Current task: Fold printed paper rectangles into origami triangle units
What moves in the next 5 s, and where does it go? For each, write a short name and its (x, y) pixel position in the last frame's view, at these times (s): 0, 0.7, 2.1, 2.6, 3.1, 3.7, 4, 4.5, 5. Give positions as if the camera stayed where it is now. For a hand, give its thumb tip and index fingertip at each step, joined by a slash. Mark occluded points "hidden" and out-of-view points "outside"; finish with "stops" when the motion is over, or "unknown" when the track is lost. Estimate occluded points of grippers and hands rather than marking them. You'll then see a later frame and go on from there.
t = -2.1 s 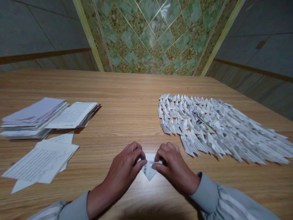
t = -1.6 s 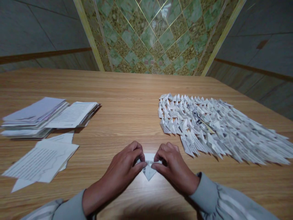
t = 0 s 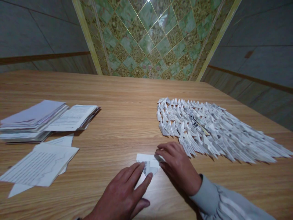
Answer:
folded printed paper piece: (148, 164) (150, 164) (148, 169) (150, 170) (146, 171) (144, 171) stops
left hand: (144, 199)/(152, 176) (144, 200)/(152, 176) (143, 197)/(156, 182) (144, 198)/(156, 185) (137, 177)/(144, 160) (135, 179)/(146, 170) (140, 180)/(142, 174) (139, 180)/(137, 180) (141, 183)/(140, 175)
right hand: (159, 162)/(155, 157) (164, 175)/(158, 174) (155, 167)/(154, 161) (159, 171)/(154, 170) (150, 164)/(151, 168) (147, 174)/(147, 173) (148, 177)/(147, 174) (152, 173)/(148, 173) (149, 179)/(150, 173)

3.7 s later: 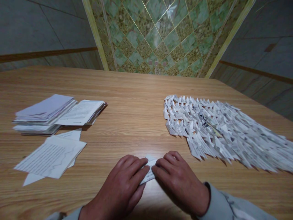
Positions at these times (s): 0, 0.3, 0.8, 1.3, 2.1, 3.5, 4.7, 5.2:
folded printed paper piece: (150, 170) (149, 170) (148, 170) (149, 171) (149, 169) (148, 167) (148, 164) (149, 163)
left hand: (141, 178)/(152, 170) (146, 180)/(148, 174) (145, 180)/(143, 180) (147, 183)/(146, 175) (147, 182)/(148, 174) (138, 165)/(137, 172) (136, 161)/(134, 166) (143, 165)/(148, 165)
right hand: (153, 175)/(153, 173) (154, 177)/(153, 174) (158, 174)/(154, 173) (155, 179)/(156, 173) (155, 168)/(159, 172) (155, 165)/(157, 167) (157, 158)/(156, 158) (158, 158)/(158, 157)

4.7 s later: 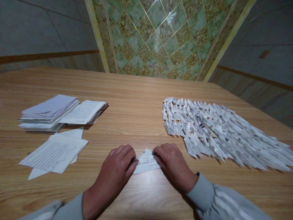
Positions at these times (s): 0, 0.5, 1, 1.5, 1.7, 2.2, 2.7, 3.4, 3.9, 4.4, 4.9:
folded printed paper piece: (146, 162) (148, 161) (148, 159) (147, 159) (147, 159) (147, 158) (148, 158) (149, 163) (153, 157) (152, 159) (150, 160)
left hand: (135, 159)/(133, 163) (141, 162)/(146, 162) (142, 158)/(143, 153) (142, 160)/(142, 156) (141, 160)/(142, 160) (141, 158)/(142, 161) (142, 159)/(143, 162) (148, 165)/(145, 147) (142, 159)/(141, 141) (144, 163)/(145, 147) (144, 165)/(145, 148)
right hand: (155, 157)/(154, 157) (157, 157)/(156, 155) (158, 156)/(158, 156) (156, 157)/(156, 156) (153, 161)/(153, 156) (155, 159)/(154, 160) (154, 159)/(157, 160) (148, 168)/(152, 154) (157, 154)/(161, 146) (156, 157)/(159, 147) (161, 148)/(160, 143)

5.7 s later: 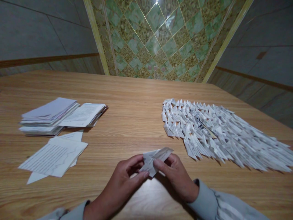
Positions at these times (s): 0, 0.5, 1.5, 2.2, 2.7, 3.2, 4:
folded printed paper piece: (154, 161) (151, 163) (148, 158) stops
left hand: (149, 171)/(151, 158) (146, 172)/(152, 164) (141, 163)/(139, 169) (140, 162)/(140, 166) (139, 159)/(138, 164) (138, 159)/(136, 163) (142, 160)/(146, 159)
right hand: (154, 160)/(151, 165) (155, 159)/(157, 165) (155, 163)/(154, 163) (158, 157)/(158, 162) (158, 155)/(160, 159) (158, 155)/(160, 158) (149, 164)/(149, 159)

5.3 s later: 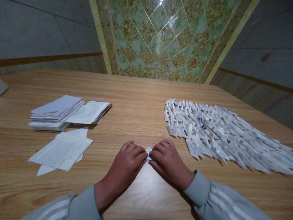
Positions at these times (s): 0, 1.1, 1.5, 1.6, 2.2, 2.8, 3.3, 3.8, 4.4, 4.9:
folded printed paper piece: (149, 154) (149, 166) (150, 170) (150, 170) (148, 173) (148, 167) stops
left hand: (145, 157)/(148, 158) (147, 162)/(146, 169) (148, 167)/(149, 173) (148, 166)/(149, 174) (149, 166)/(147, 176) (145, 163)/(143, 170) (144, 164)/(144, 168) (145, 163)/(146, 168) (146, 162)/(144, 171) (143, 160)/(138, 166)
right hand: (149, 162)/(151, 160) (150, 165)/(152, 168) (152, 168)/(157, 171) (152, 169)/(157, 172) (150, 169)/(155, 170) (151, 166)/(156, 167) (157, 161)/(159, 166) (155, 163)/(158, 168) (154, 163)/(160, 170) (155, 163)/(157, 162)

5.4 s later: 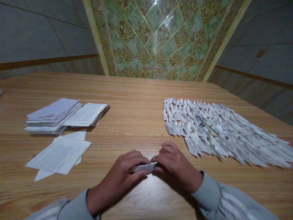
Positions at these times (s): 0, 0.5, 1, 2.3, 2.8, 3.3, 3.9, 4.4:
folded printed paper piece: (146, 167) (148, 171) (147, 174) (149, 161) (149, 164) (149, 164) (151, 162) (145, 165)
left hand: (148, 170)/(150, 171) (147, 166)/(148, 174) (147, 168)/(146, 175) (152, 170)/(154, 165) (153, 171)/(150, 168) (153, 170)/(149, 167) (150, 166)/(150, 156) (146, 164)/(146, 150)
right hand: (151, 168)/(152, 163) (152, 166)/(155, 169) (148, 173)/(154, 174) (151, 161)/(151, 162) (149, 165)/(150, 163) (150, 166)/(150, 161) (155, 160)/(153, 157) (152, 165)/(147, 164)

